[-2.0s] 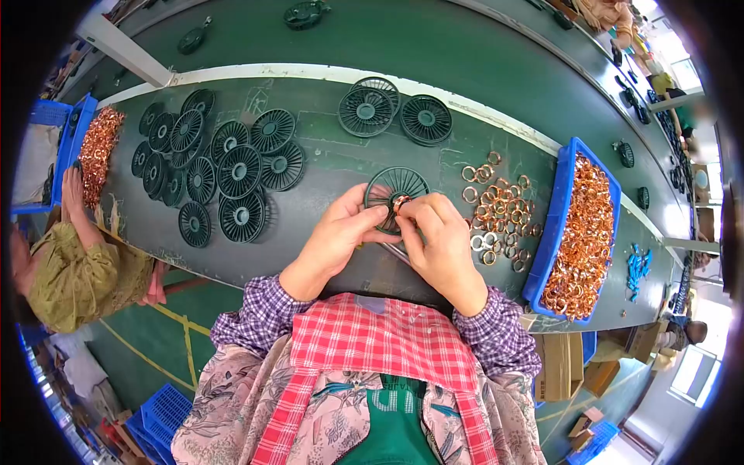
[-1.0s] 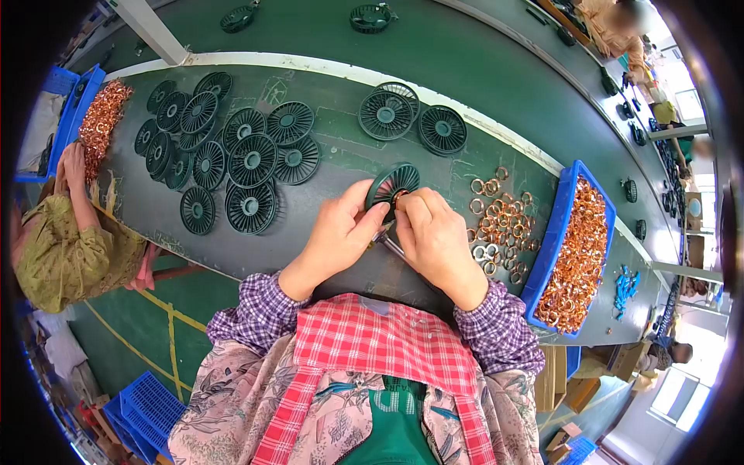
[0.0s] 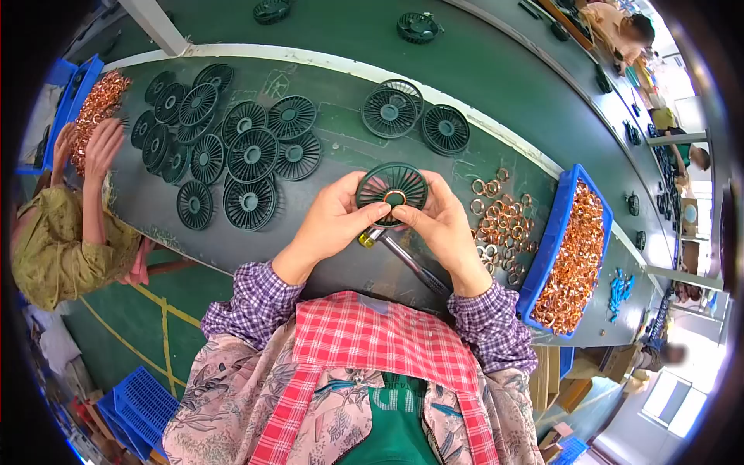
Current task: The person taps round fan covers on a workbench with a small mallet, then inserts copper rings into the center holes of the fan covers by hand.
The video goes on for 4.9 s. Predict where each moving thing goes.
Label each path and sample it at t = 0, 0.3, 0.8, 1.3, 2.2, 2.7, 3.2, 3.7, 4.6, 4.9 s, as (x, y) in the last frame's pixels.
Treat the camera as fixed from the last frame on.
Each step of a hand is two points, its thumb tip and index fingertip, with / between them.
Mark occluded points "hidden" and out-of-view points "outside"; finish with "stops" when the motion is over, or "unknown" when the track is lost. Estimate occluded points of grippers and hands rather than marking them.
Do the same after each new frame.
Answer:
dark green round fan cover: (392, 194) (404, 217) (452, 128) stops
dark green round fan cover: (252, 155) (252, 155) (252, 155) (352, 209) (357, 191) (363, 188) (389, 196) (389, 192) (375, 205) (386, 223)
shiny copper ring: (395, 199) (404, 226) hidden hidden hidden hidden hidden hidden hidden hidden
shiny copper ring: hidden hidden hidden hidden hidden (425, 199) (398, 204) (396, 201) (379, 214) (388, 231)
left hand: (386, 205)/(387, 185) (397, 230)/(400, 207) (268, 158)/(243, 138) (328, 214)/(319, 207) (352, 188)/(357, 176) (352, 193)/(363, 173) (377, 206)/(384, 185) (383, 215)/(385, 192) (374, 219)/(372, 203) (381, 238)/(382, 219)
right hand: (395, 210)/(402, 175) (412, 229)/(415, 204) (455, 148)/(462, 133) (408, 219)/(415, 186) (484, 177)/(489, 178) (431, 201)/(437, 197) (399, 220)/(402, 212) (397, 213)/(401, 205) (415, 210)/(420, 180) (390, 230)/(393, 211)

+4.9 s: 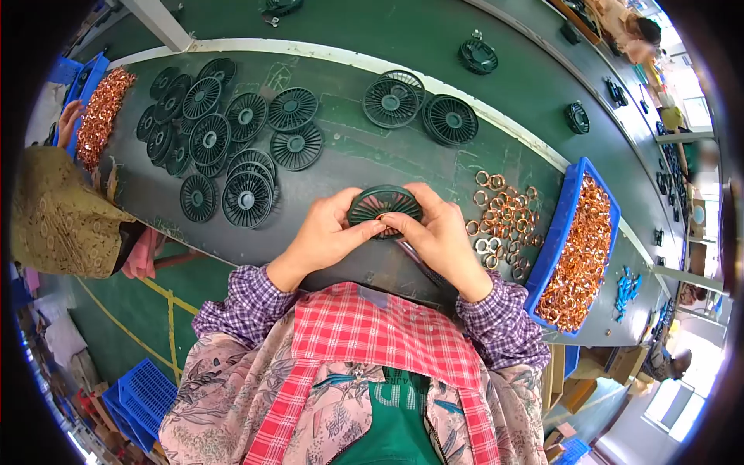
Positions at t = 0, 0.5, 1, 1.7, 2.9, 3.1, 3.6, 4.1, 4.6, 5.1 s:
dark green round fan cover: (385, 212) (459, 117) stops
dark green round fan cover: (292, 109) (292, 109) (289, 102) (397, 197) (398, 203) (396, 199) (399, 200) stops
left hand: (379, 226)/(381, 208) (302, 139)/(292, 121) (305, 123)/(288, 81) (394, 203)/(398, 193) (391, 209)/(399, 198) (385, 204)/(396, 193) (382, 206)/(394, 189) (395, 217)/(399, 193) (395, 225)/(397, 200) (397, 212)/(398, 193)
right hand: (388, 219)/(392, 199) (463, 133)/(466, 114) (437, 170)/(447, 149) (456, 208)/(460, 200) (414, 209)/(412, 193) (414, 205)/(424, 179) (417, 215)/(423, 210) (410, 218)/(415, 213) (417, 217)/(415, 204) (419, 201)/(427, 181)

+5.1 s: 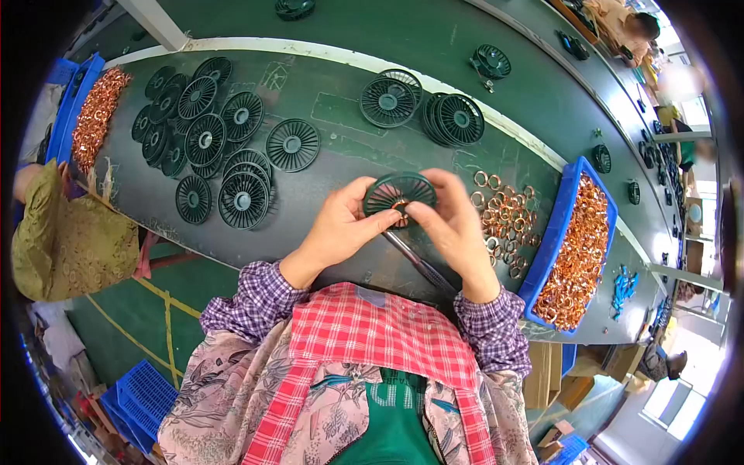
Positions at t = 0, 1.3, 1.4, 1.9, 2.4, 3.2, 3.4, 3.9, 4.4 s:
dark green round fan cover: (400, 199) (464, 120) stops
dark green round fan cover: (293, 145) (293, 142) (289, 141) (386, 196) (365, 191) (398, 187) stops
shiny copper ring: (494, 181) hidden hidden hidden (440, 194) (404, 196) (406, 195) (407, 194) (400, 199)
left hand: (396, 213)/(397, 194) (300, 166)/(297, 122) (292, 153)/(289, 124) (393, 196)/(390, 180) (364, 186)/(368, 175) (388, 206)/(397, 183) (389, 210)/(396, 188) (393, 213)/(395, 188) (392, 206)/(394, 188)
right hand: (417, 202)/(425, 182) (474, 164)/(484, 146) (506, 180)/(511, 167) (495, 185)/(498, 185) (442, 190)/(443, 183) (403, 210)/(408, 206) (406, 209)/(411, 203) (404, 206)/(412, 201) (439, 199)/(448, 177)

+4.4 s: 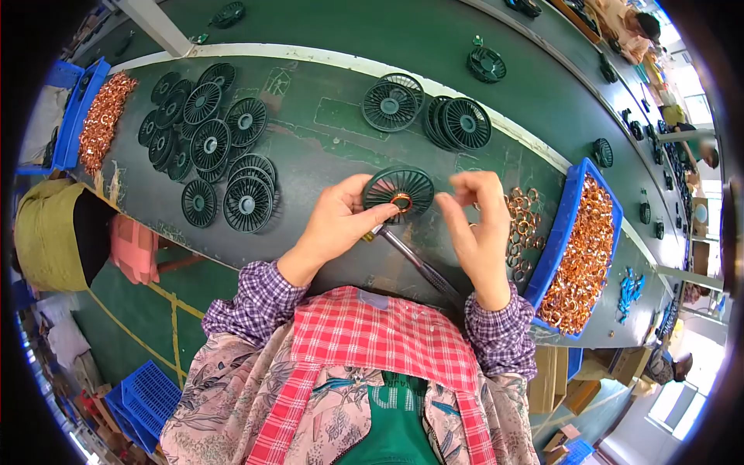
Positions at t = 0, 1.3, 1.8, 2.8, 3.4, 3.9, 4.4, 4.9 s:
dark green round fan cover: (398, 194) (497, 130) (500, 149) stops
dark green round fan cover: (248, 205) (248, 205) (248, 205) (392, 247) (357, 204) (356, 197) (380, 198) (396, 196)
shiny copper ring: (483, 181) (483, 181) (483, 181) (483, 181) (461, 188) (439, 195) (423, 200) (403, 204)
left hand: (392, 210)/(395, 192) (379, 206)/(385, 201) (253, 220)/(222, 186) (384, 229)/(413, 231) (362, 201)/(361, 191) (346, 198)/(355, 181) (367, 207)/(376, 188) (385, 221)/(391, 201)
right hand: (439, 202)/(448, 180) (508, 153)/(513, 137) (504, 170)/(509, 156) (418, 237)/(424, 214) (487, 186)/(491, 185) (445, 196)/(448, 183) (423, 216)/(428, 210) (402, 219)/(407, 211)

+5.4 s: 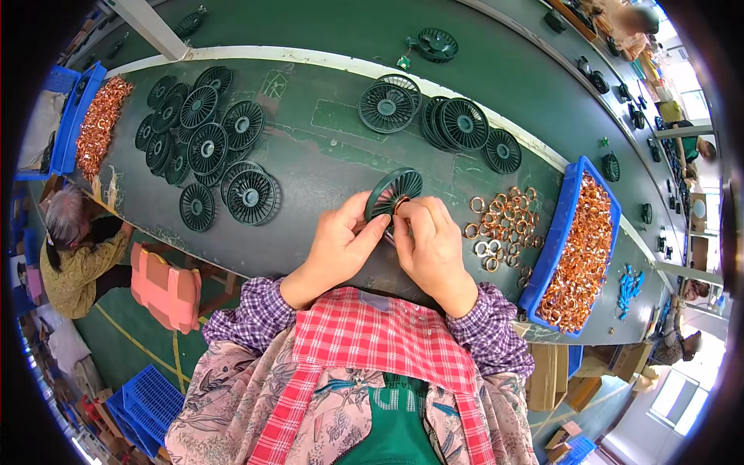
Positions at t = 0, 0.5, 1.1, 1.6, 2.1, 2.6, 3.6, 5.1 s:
dark green round fan cover: (394, 196) (395, 204) (441, 211) (499, 151) stops
dark green round fan cover: (250, 198) (250, 198) (250, 198) (250, 198) (257, 182) (384, 215) (389, 200) (404, 221)
shiny copper ring: (401, 203) (399, 212) (442, 219) hidden hidden hidden hidden hidden
shiny copper ring: (477, 205) (477, 205) (477, 205) (477, 205) (477, 205) (461, 209) (398, 207) (405, 228)
left hand: (384, 222)/(388, 198) (392, 218)/(393, 193) (403, 233)/(407, 210) (265, 216)/(237, 184) (248, 198)/(253, 174) (369, 204)/(386, 200) (378, 213)/(386, 191) (395, 232)/(399, 217)
right hand: (401, 219)/(400, 207) (416, 227)/(412, 215) (448, 222)/(454, 192) (504, 173)/(509, 157) (532, 209)/(533, 206) (465, 213)/(468, 211) (399, 218)/(400, 211) (411, 227)/(412, 209)

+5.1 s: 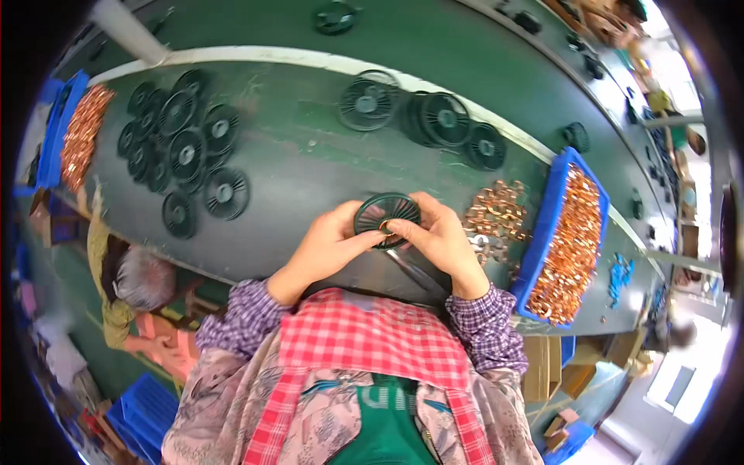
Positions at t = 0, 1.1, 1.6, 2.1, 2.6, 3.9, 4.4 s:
dark green round fan cover: (387, 220) (483, 155) stops
dark green round fan cover: (226, 193) (215, 200) (377, 210) (386, 210) (387, 204) (400, 230) (497, 213)
shiny copper ring: hidden hidden (454, 222) (397, 214) (391, 214) (399, 238) (494, 215)
left hand: (377, 232)/(381, 216) (216, 213)/(208, 204) (358, 206)/(369, 199) (379, 225)/(384, 202) (379, 229)/(380, 205) (391, 239)/(398, 225) (421, 248)/(429, 219)
right hand: (393, 226)/(394, 208) (488, 201)/(490, 190) (454, 228)/(455, 224) (396, 227)/(400, 219) (390, 226)/(397, 223) (402, 246)/(412, 217) (496, 229)/(505, 214)

